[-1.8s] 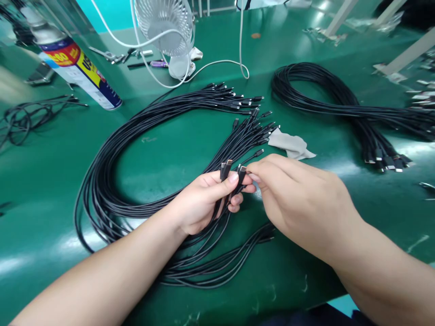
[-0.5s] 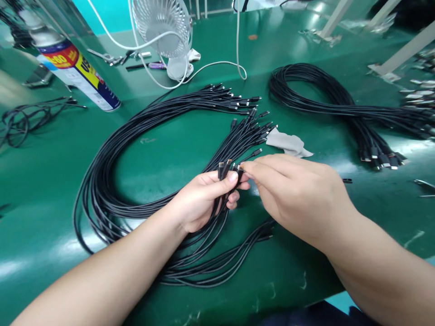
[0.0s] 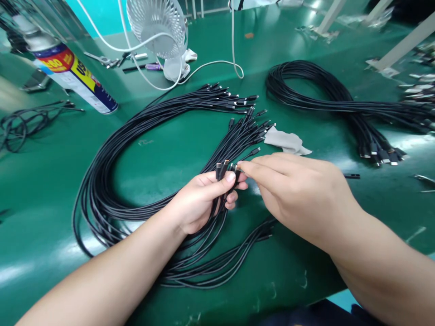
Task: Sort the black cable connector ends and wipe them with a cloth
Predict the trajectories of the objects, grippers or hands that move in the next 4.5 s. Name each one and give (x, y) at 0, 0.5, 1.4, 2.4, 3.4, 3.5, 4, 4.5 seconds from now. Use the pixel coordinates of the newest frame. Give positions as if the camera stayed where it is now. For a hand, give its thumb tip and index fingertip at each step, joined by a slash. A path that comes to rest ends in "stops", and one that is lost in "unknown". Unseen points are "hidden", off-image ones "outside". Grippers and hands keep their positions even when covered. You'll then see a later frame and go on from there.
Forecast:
thin black pen-like tool: (299, 171) (301, 170) (294, 173) (280, 161) hidden hidden (285, 184) (287, 183)
left hand: (243, 175)/(245, 184) (240, 172)/(245, 182) (238, 172)/(247, 179) (244, 175)/(248, 188) (251, 184)/(239, 179) (251, 184)/(239, 177) (250, 184)/(237, 180) (252, 186)/(235, 182)
right hand: (258, 173)/(242, 169) (257, 172)/(240, 167) (254, 172)/(241, 168) (261, 156)/(258, 164) (256, 178)/(244, 180) (256, 180)/(243, 183) (252, 178)/(243, 179) (253, 178)/(243, 178)

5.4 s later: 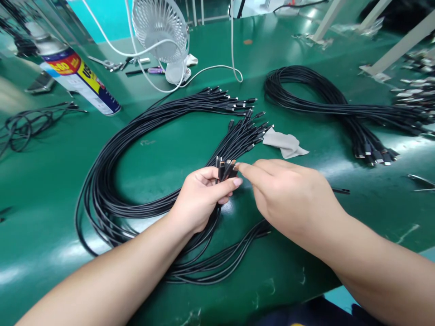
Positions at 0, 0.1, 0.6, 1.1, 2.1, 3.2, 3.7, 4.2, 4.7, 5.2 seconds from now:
thin black pen-like tool: (293, 179) (292, 179) (284, 180) (284, 182) (292, 179) (286, 181) (266, 173) (268, 163) (276, 158) (269, 168)
right hand: (254, 175)/(241, 172) (256, 174)/(241, 172) (253, 174)/(239, 170) (249, 176)/(241, 174) (255, 174)/(239, 165) (253, 174)/(239, 169) (238, 171)/(234, 173) (251, 159)/(254, 169) (250, 156)/(246, 159) (247, 175)/(248, 183)

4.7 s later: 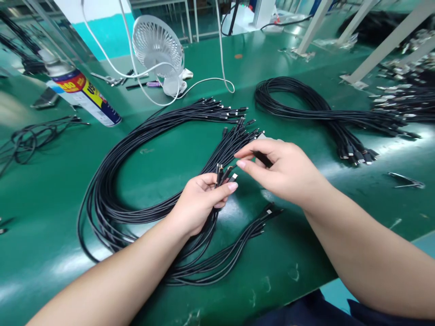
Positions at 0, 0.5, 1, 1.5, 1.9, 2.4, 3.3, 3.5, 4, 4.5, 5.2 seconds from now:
thin black pen-like tool: (265, 161) (259, 170) (259, 170) (259, 165) (258, 169) (258, 167) (271, 173) (275, 174) (277, 175) (283, 176) (283, 179)
left hand: (244, 185)/(230, 188) (245, 189)/(229, 187) (243, 185)/(236, 188) (233, 176)/(236, 180) (238, 178)/(248, 193) (237, 177)/(243, 186) (232, 174)/(242, 183) (234, 176)/(242, 187) (235, 176)/(236, 191) (236, 178)/(233, 194) (237, 177)/(237, 192)
right hand: (241, 160)/(238, 163) (239, 177)/(241, 185) (236, 175)/(235, 180) (236, 163)/(247, 173) (234, 169)/(230, 170) (234, 167)/(238, 177) (245, 174)/(236, 177) (245, 174)/(236, 175) (246, 175)/(234, 172) (249, 176)/(235, 172) (249, 177)/(236, 176)

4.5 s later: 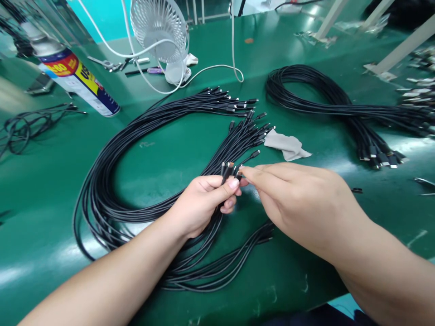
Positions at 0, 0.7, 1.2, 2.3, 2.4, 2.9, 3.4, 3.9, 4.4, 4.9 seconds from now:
thin black pen-like tool: (301, 181) (301, 184) (268, 175) (275, 164) (273, 167) (279, 179) (284, 189) (291, 187) (294, 187) (289, 188)
left hand: (245, 180)/(241, 197) (246, 179)/(245, 196) (246, 179)/(244, 196) (256, 185)/(232, 188) (254, 183)/(230, 186) (249, 185)/(230, 183) (248, 190)/(231, 188) (250, 189)/(229, 188) stops
right hand: (260, 179)/(243, 173) (260, 180)/(244, 177) (249, 177)/(240, 175) (259, 161)/(260, 164) (258, 165)/(255, 168) (252, 179)/(242, 179) (251, 181)/(241, 178) (255, 180)/(240, 175) (258, 181)/(238, 172) (254, 180)/(239, 179)

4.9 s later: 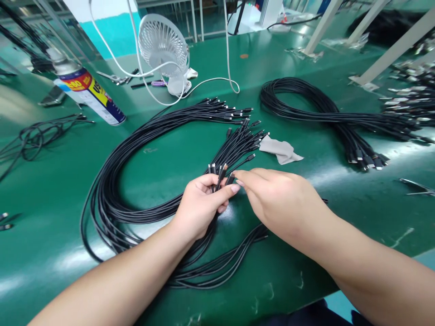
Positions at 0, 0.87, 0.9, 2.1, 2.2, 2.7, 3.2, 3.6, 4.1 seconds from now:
bunch of black USB cables: (216, 196) (219, 196) (219, 196) (227, 201) (227, 201) (225, 197) (223, 196) stops
thin black pen-like tool: (281, 187) (260, 176) (260, 176) (262, 173) (261, 173) (287, 185) (287, 184) (284, 182) (289, 181)
left hand: (245, 187)/(227, 188) (249, 196)/(233, 191) (249, 196)/(234, 192) (243, 184)/(256, 199) (243, 185)/(257, 197) (237, 179)/(248, 194) (240, 178)/(236, 201) (241, 178)/(230, 201) (242, 179)/(231, 202)
right hand: (249, 181)/(236, 181) (238, 175)/(237, 183) (238, 174)/(238, 183) (235, 174)/(244, 189) (235, 174)/(245, 189) (250, 181)/(245, 189) (249, 180)/(240, 181) (247, 179)/(239, 179) (253, 178)/(239, 177)

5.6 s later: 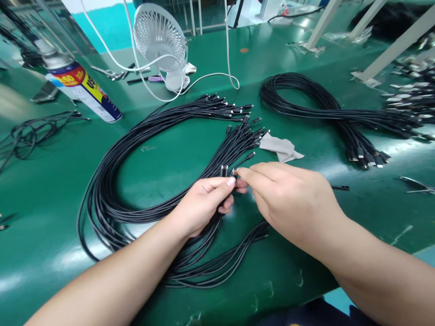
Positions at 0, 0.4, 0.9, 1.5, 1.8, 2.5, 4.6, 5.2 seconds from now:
thin black pen-like tool: (293, 180) (295, 180) (294, 182) (279, 185) (279, 185) (261, 176) (311, 180) (311, 180)
left hand: (243, 178)/(239, 197) (240, 178)/(247, 191) (242, 180)/(243, 188) (244, 185)/(235, 185) (245, 188)/(235, 187) (251, 191)/(240, 186) (257, 199)/(245, 195) (249, 188)/(245, 191)
right hand: (253, 178)/(240, 173) (254, 179)/(239, 174) (256, 176)/(244, 173) (248, 179)/(237, 174) (246, 178)/(236, 176) (237, 174)/(237, 179) unknown

